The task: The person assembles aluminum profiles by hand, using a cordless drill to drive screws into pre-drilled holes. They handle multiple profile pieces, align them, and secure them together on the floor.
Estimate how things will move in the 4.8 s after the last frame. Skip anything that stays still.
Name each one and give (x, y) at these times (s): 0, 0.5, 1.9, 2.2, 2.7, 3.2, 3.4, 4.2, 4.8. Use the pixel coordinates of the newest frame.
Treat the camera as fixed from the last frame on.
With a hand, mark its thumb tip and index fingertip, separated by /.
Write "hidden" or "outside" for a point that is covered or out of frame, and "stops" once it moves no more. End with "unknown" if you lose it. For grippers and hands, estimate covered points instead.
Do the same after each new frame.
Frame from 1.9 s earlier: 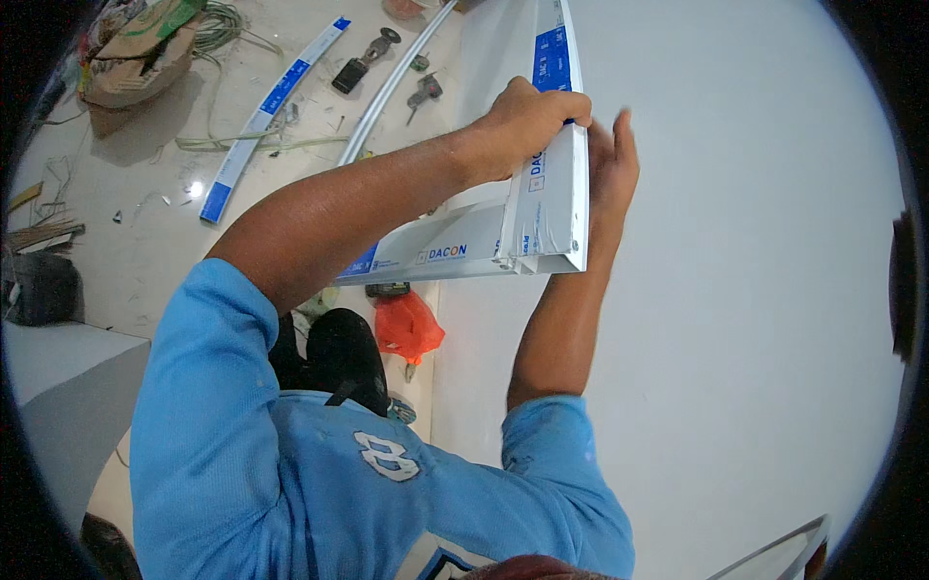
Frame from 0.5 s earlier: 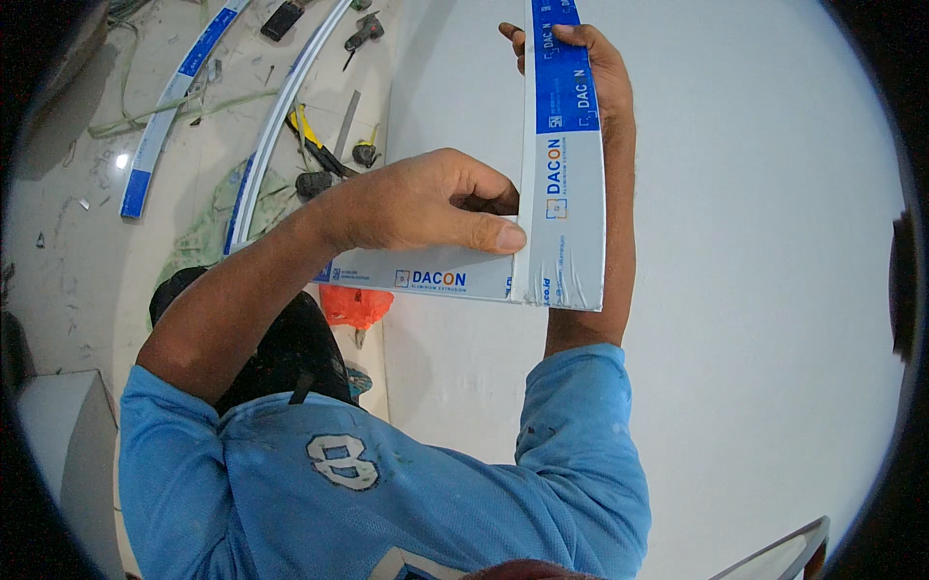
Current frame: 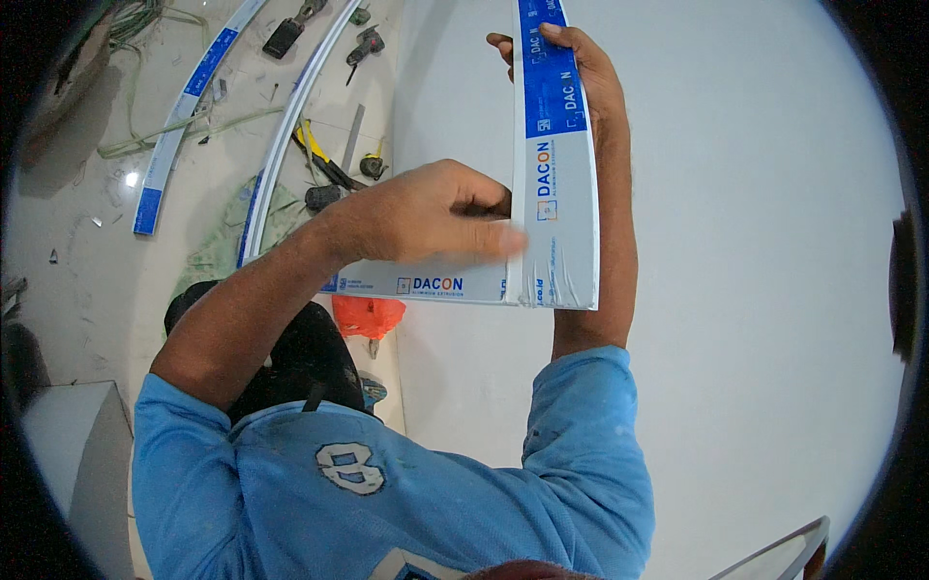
aluminum profile frame with blue film: (557, 181) (549, 153) (530, 104) (511, 94) (516, 110) (510, 118) (488, 99) (502, 95) (526, 119)
left hand: (524, 246)/(505, 235) (502, 318)/(505, 241) (450, 137)/(475, 168) (427, 166)/(448, 160) (385, 159)/(410, 140) (390, 183)/(409, 154) (330, 158)/(354, 136) (383, 170)/(406, 137) (439, 167)/(472, 174)
right hand: (545, 28)/(519, 29) (592, 101)/(543, 94) (364, 304)/(367, 291) (427, 321)/(473, 257) (418, 356)/(480, 258) (417, 357)/(484, 274) (435, 335)/(490, 240) (434, 285)/(474, 212) (416, 271)/(489, 231)

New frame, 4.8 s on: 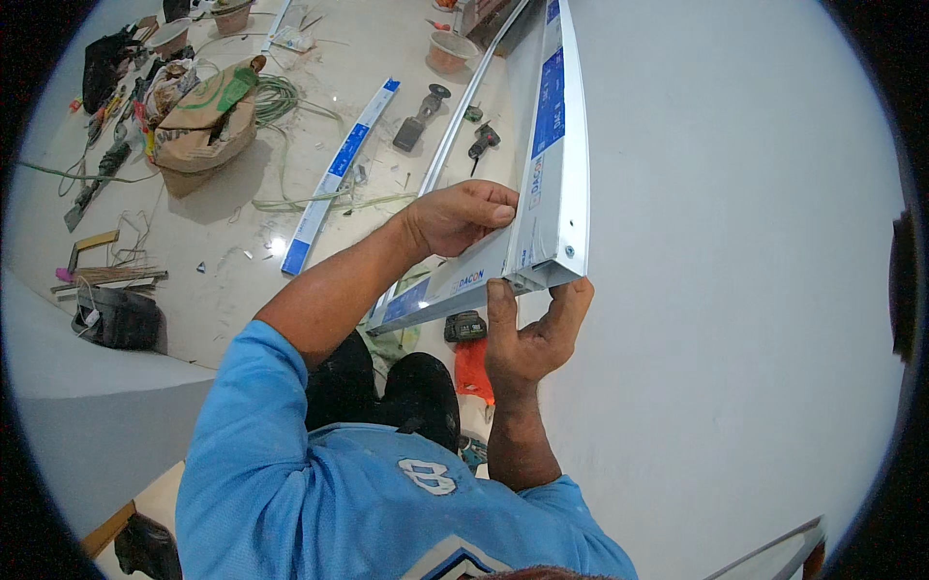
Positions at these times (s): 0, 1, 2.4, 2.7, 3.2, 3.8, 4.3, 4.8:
aluminum profile frame with blue film: (557, 167) (557, 179) (493, 183) (487, 108) (532, 140) (536, 159) (547, 166) (547, 173)
long silver screw: hidden hidden hidden hidden hidden (557, 225) (571, 245) (581, 258)
left hand: (500, 210)/(537, 221) (495, 227)/(527, 228) (516, 133)/(527, 177) (515, 107)/(510, 110) (528, 166)/(516, 187) (530, 196)/(517, 198) (557, 205)/(526, 199) (565, 222)/(519, 208)
right hand: (484, 285)/(543, 257) (470, 287)/(542, 264) (472, 414)/(475, 411) (499, 406)/(501, 402) (618, 262)/(609, 246) (571, 228)/(573, 203) (573, 259)/(594, 248) (577, 282)/(602, 256)

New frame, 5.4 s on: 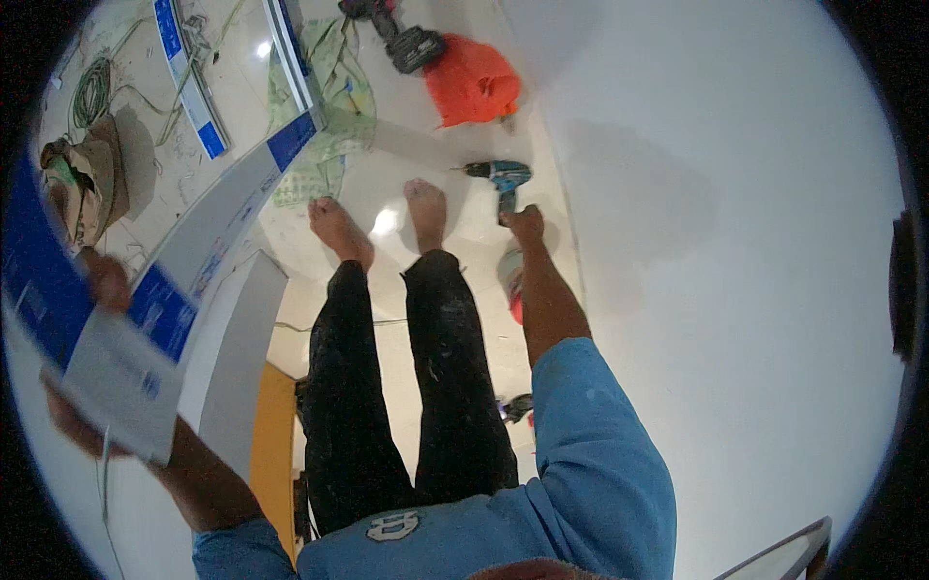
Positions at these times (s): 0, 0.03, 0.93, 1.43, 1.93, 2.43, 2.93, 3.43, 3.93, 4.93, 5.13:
aluminum profile frame with blue film: (51, 297) (43, 304) hidden hidden (77, 105) hidden hidden hidden hidden hidden hidden
black and gray cordless drill: (389, 29) (389, 29) (389, 29) (389, 29) (389, 29) (389, 29) (389, 29) (389, 29) (389, 29) (389, 29) (390, 9)
long screwdriver bit: hidden hidden outside outside outside (325, 4) (420, 73) (433, 81) outside stops
left hand: (64, 343)/(59, 234) (59, 346)/(56, 240) (58, 361)/(38, 236) (69, 352)/(73, 196) (194, 384)/(179, 292) (191, 369)/(203, 329) (147, 409)/(141, 318) (116, 387)/(108, 290) (156, 327)/(156, 311) (214, 401)/(224, 422) (205, 375)/(214, 401)
right hand: (503, 216)/(524, 215) (502, 207)/(522, 207) (142, 447)/(104, 415) unknown

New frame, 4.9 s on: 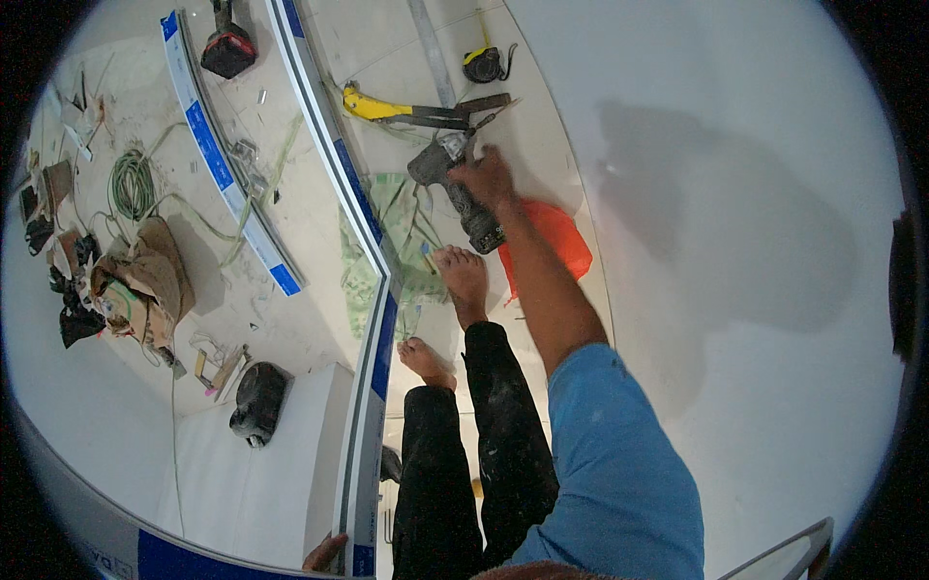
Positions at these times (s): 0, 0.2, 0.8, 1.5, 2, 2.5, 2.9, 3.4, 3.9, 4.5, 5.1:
aluminum profile frame with blue film: (145, 555) (142, 543) (265, 479) (252, 485) (243, 499) (241, 518) (245, 527) (233, 551) (233, 557) (227, 566) outside
black and gray cordless drill: (457, 188) (456, 173) (595, 546) outside outside outside outside outside outside outside hidden
long screwdriver bit: (507, 106) (513, 105) (522, 335) (440, 523) (447, 526) (448, 529) (449, 529) (431, 558) (428, 569) (427, 569) (438, 555)
left hand: (329, 525)/(331, 532) (324, 513)/(324, 520) (342, 545)/(341, 479) (342, 532)/(381, 466) (369, 545)/(398, 463) (370, 564)/(403, 470) (364, 565)/(403, 485) outside/(397, 491) outside/(392, 490) outside/(397, 494) outside/(356, 511)
right hand: (451, 171)/(469, 153) (445, 192)/(467, 166) (570, 524)/(587, 492) outside outside outside outside outside outside outside outside

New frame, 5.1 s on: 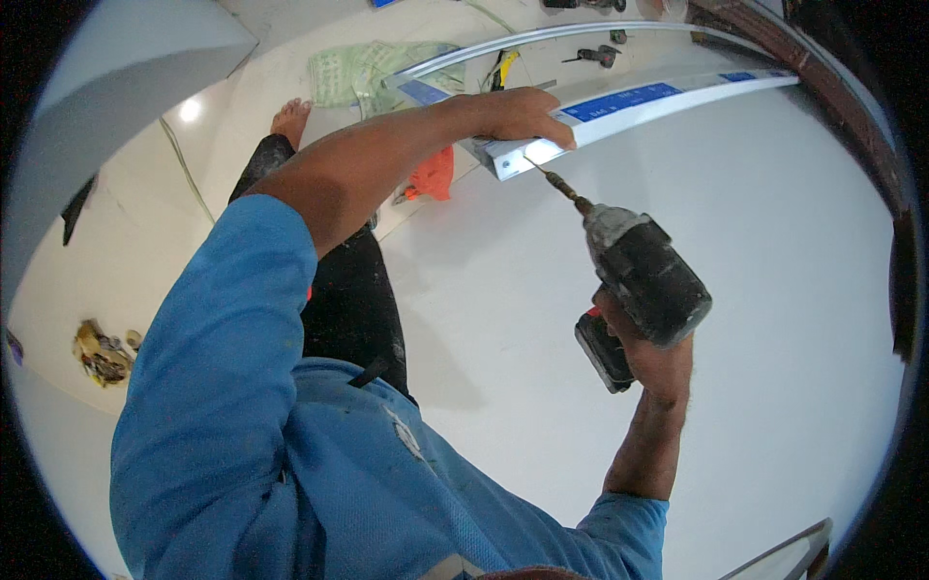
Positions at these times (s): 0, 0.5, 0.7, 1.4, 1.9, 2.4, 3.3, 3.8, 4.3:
aluminum profile frame with blue film: (617, 112) (605, 115) (605, 114) (602, 114) (598, 112) (602, 111) (604, 112) (602, 109) (594, 102)
black and gray cordless drill: (644, 280) (673, 278) (670, 272) (669, 277) (683, 275) (678, 275) (679, 273) stops
long screwdriver bit: (536, 165) (550, 159) (547, 158) (543, 161) (545, 160) (544, 160) (544, 160) (552, 165) (599, 172)
left hand: (569, 149)/(547, 125) (584, 148)/(568, 146) (586, 146)/(573, 146) (577, 153)/(562, 147) (569, 155)/(554, 145) (568, 152)/(548, 144) (571, 151)/(547, 148) (567, 161)/(570, 150) (583, 162)/(588, 151)
right hand: (598, 295)/(608, 281) (630, 299)/(637, 269) (629, 295)/(639, 257) (626, 305)/(632, 276) (634, 298)/(646, 272) (626, 301)/(641, 260) (623, 309)/(643, 258) (629, 302)/(653, 245) (639, 295)/(672, 242)

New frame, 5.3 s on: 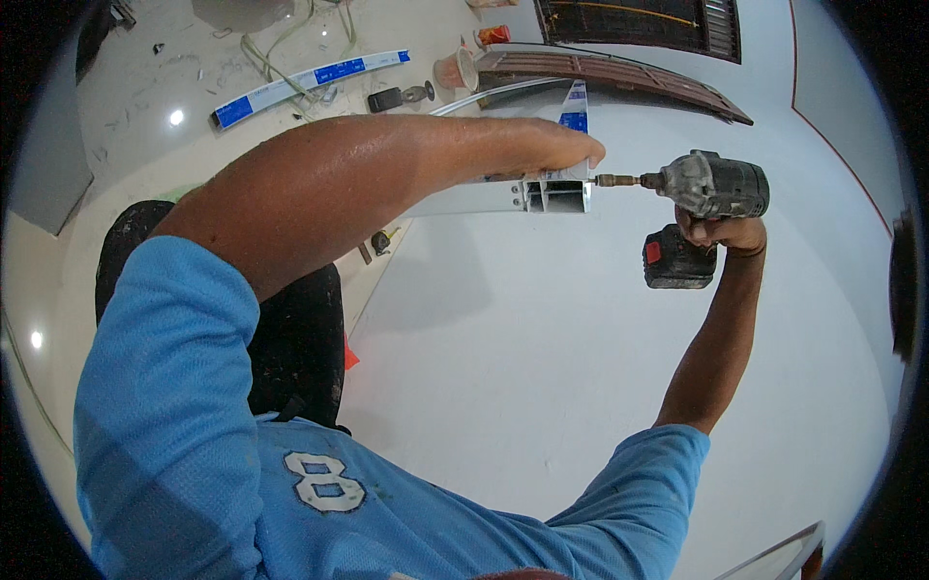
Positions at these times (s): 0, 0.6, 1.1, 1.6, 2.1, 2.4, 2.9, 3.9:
long screwdriver bit: (591, 180) (588, 180) (589, 177) (583, 177) (571, 175) (565, 173) stops
left hand: (598, 169)/(567, 166) (598, 167)/(564, 166) (598, 168)/(566, 169) (585, 164)/(554, 168) (577, 161)/(547, 170) (566, 164)/(538, 170) (569, 157)/(547, 173) (557, 157)/(529, 169)

